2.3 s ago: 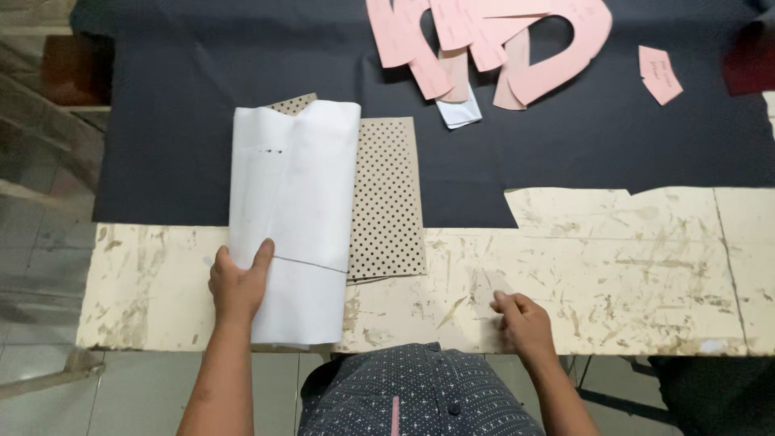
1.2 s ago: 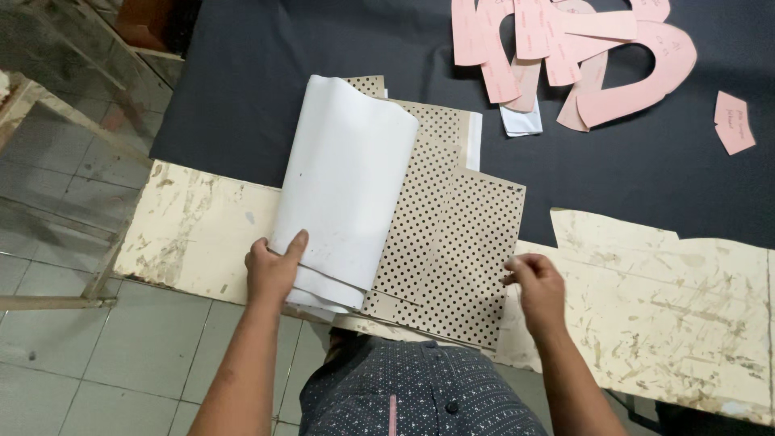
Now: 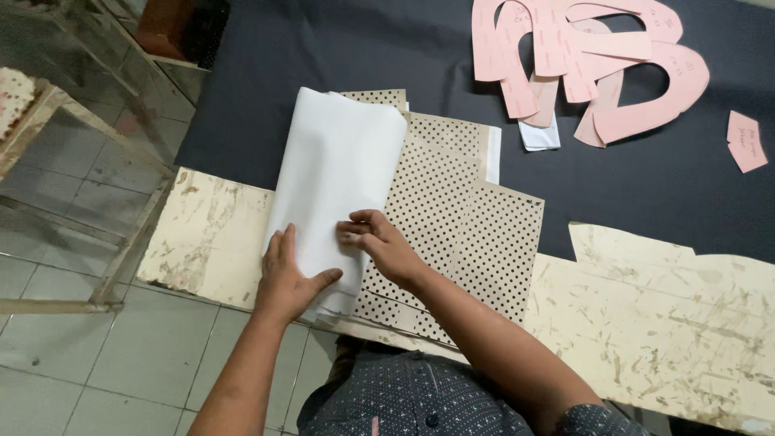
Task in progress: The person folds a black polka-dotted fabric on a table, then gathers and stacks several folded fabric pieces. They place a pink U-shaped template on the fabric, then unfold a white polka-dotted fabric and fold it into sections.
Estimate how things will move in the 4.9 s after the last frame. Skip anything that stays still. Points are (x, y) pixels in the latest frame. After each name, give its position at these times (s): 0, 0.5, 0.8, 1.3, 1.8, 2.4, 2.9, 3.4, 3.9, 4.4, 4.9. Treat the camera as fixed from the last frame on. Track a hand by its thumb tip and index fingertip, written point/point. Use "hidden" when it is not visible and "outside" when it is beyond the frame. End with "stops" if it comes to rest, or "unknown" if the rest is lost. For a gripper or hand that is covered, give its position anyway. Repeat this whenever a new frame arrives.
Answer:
long beige polka-dot fabric with white backing: (381, 216) (415, 212) (460, 222) (511, 226) (537, 249) (530, 251) (551, 249) (589, 245) (582, 247) (580, 250) (589, 254)
left hand: (337, 273)/(283, 228) (371, 263)/(364, 243) (451, 267)/(450, 248) (526, 342)/(534, 305) (469, 262)/(444, 242) (463, 266)/(434, 243) (507, 292)/(500, 268) (550, 367)/(563, 368) (551, 383)/(566, 372) (521, 277)/(501, 264) (529, 265)/(520, 268)
right hand: (354, 235)/(350, 219) (525, 276)/(536, 276) (547, 282)/(550, 280) (554, 307)/(568, 300) (572, 344)/(588, 329) (687, 348)/(741, 370) (524, 323)/(547, 295) (587, 330)/(610, 313) (575, 276)/(592, 262) (547, 321)/(588, 295) (531, 301)/(568, 269)

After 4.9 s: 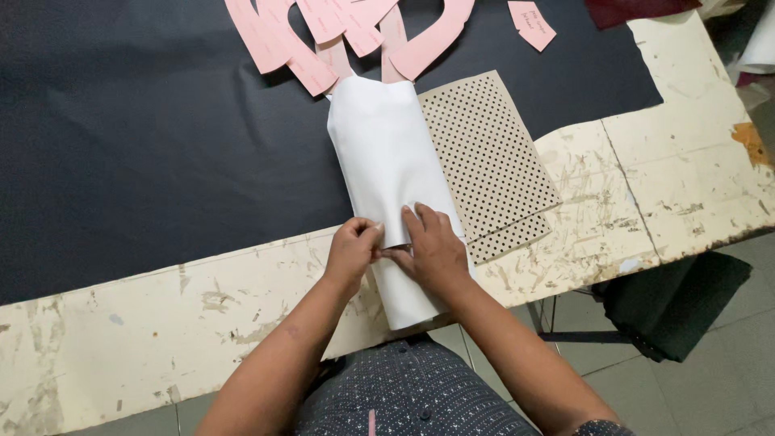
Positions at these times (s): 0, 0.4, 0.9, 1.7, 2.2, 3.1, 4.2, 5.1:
long beige polka-dot fabric with white backing: (424, 188) (435, 190) (432, 197) (360, 212) (334, 214) (313, 229) (339, 224) (355, 226)
short beige polka-dot sheet: hidden hidden hidden (288, 227) (288, 227) (288, 227) (288, 227) (366, 216)
left hand: (380, 223)/(379, 228) (385, 248)/(359, 242) (375, 243)/(353, 232) (260, 283)/(231, 268) (132, 341)/(116, 328) (156, 336)/(118, 327) (109, 331)/(96, 328) (235, 301)/(187, 302)
right hand: (394, 255)/(409, 211) (537, 184)/(553, 180) (428, 263)/(448, 240) (310, 285)/(329, 262) (267, 327)/(270, 306) (503, 202)/(503, 218) (594, 211)/(601, 221) (607, 181)/(642, 172)

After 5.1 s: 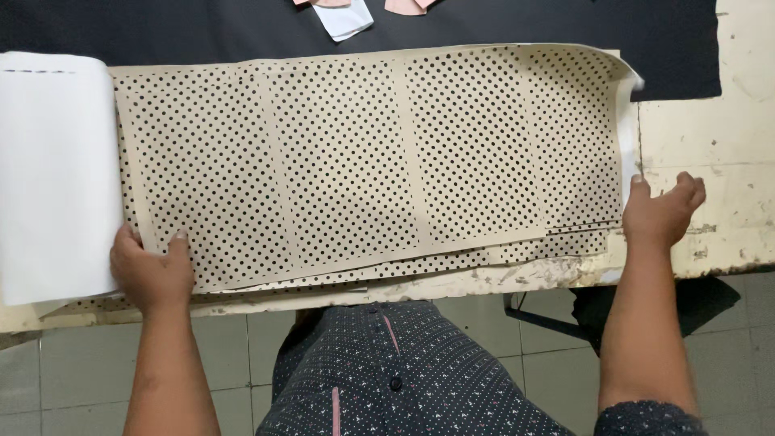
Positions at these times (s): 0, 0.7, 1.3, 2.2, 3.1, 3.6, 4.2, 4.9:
long beige polka-dot fabric with white backing: (327, 176) (321, 215) stops
short beige polka-dot sheet: (339, 167) (335, 167) (343, 161) (351, 154) (342, 150) (330, 137) (305, 66) (303, 69)
left hand: (181, 233)/(126, 225) (110, 212)/(117, 200) (161, 211)/(159, 205) (124, 150)/(137, 142) (117, 159)/(122, 147) (91, 145)/(91, 128) outside outside
right hand: (628, 178)/(671, 176) (521, 221)/(544, 212) (541, 168)/(546, 177) (559, 138)/(566, 133) (557, 141)/(564, 140) (568, 131)/(572, 126) (583, 48)/(581, 46) (569, 41)/(569, 39)

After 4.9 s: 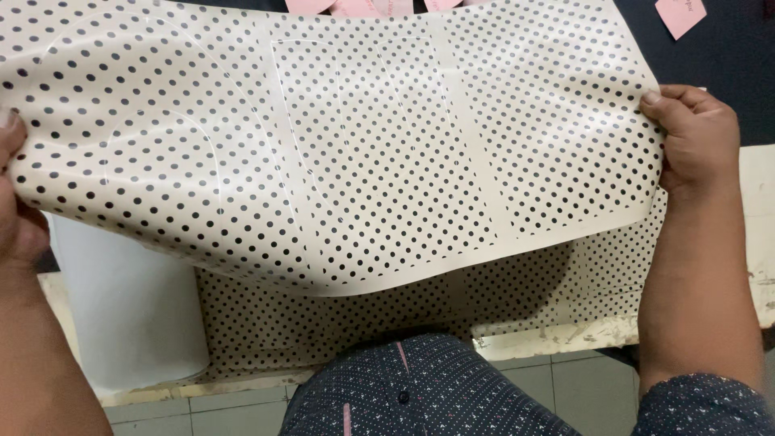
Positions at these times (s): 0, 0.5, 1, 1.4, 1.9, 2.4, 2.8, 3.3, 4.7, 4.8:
short beige polka-dot sheet: (369, 145) (360, 148) (351, 152) (357, 160) (359, 165) (371, 157) (353, 146) (551, 196) (603, 183) (603, 182)
left hand: (20, 120)/(34, 108) (26, 138)/(28, 125) (51, 153)/(50, 143) (73, 166)/(61, 151) (160, 250)/(137, 242) (143, 232)/(145, 230) (126, 233)/(129, 228) (318, 266)/(318, 256) (309, 238)/(310, 229) (309, 242)/(309, 232)
right hand: (648, 95)/(646, 91) (631, 104)/(627, 98) (594, 131)/(595, 128) (584, 147)/(586, 148) (576, 145)/(584, 149) (581, 138)/(591, 141) (572, 122)/(579, 126) (753, 176)/(758, 179) outside outside

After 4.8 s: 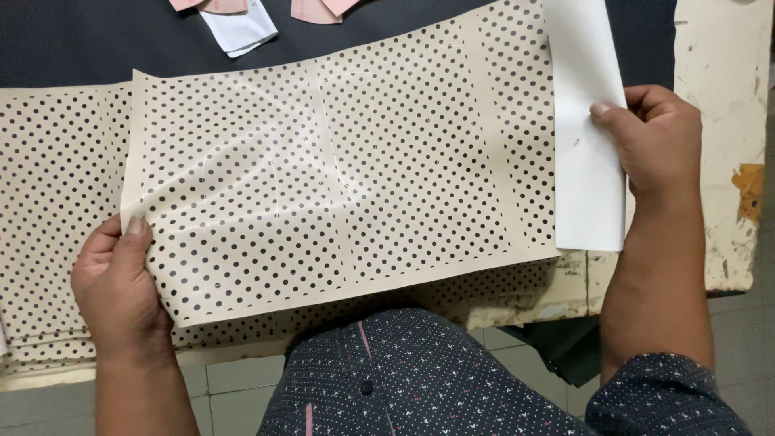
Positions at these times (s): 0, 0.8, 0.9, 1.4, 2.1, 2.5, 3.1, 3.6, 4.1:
long beige polka-dot fabric with white backing: (61, 194) (61, 194) (61, 194) (61, 194) (306, 193) (313, 196) (323, 193) (320, 194) (311, 194)
short beige polka-dot sheet: (406, 167) (560, 7) outside (507, 36) stops
left hand: (135, 221)/(142, 213) (244, 93)/(236, 47) (247, 118)/(245, 90) (166, 265)/(136, 253) (175, 273)/(141, 259) (172, 273)/(137, 257) (172, 276)/(139, 257) (170, 277)/(139, 258) (174, 272)/(137, 255)
right hand: (599, 109)/(606, 102) outside outside (539, 141)/(567, 134) (546, 179)/(580, 175) (551, 189)/(573, 185) (585, 173)/(599, 164) (576, 179)/(588, 170) (562, 187)/(573, 185)

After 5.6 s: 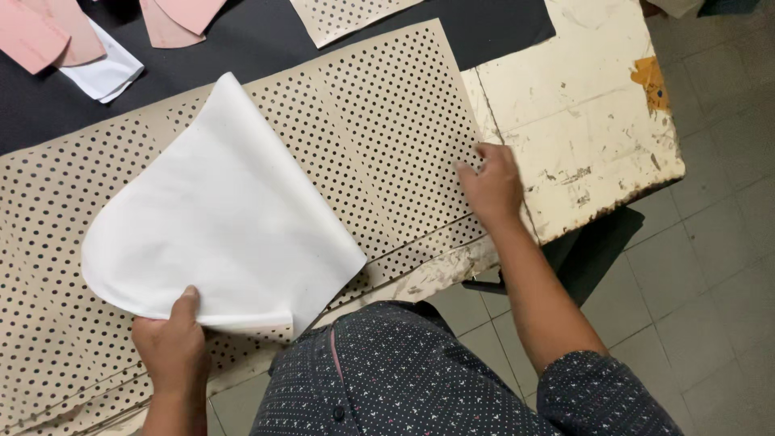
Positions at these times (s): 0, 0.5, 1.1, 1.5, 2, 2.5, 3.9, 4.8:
long beige polka-dot fabric with white backing: (224, 224) (226, 228) (226, 234) (227, 232) (227, 234) (207, 230) (188, 226) (239, 204)
long beige polka-dot sheet: (369, 151) (385, 160) (379, 160) (390, 150) (392, 150) (384, 156) (334, 168) hidden
left hand: (193, 290)/(188, 287) (186, 292)/(185, 294) (189, 296)/(187, 294) (190, 299)/(188, 298) (193, 301)/(191, 305) (136, 307)/(141, 294) (199, 230)/(223, 204) (374, 224)/(367, 194)
right hand: (452, 167)/(473, 152) (479, 170)/(497, 163) (486, 171)/(496, 165) (510, 172)/(520, 163) (511, 173)/(520, 166) (497, 165)/(501, 155) (434, 179)/(435, 148) (486, 128)/(495, 119)

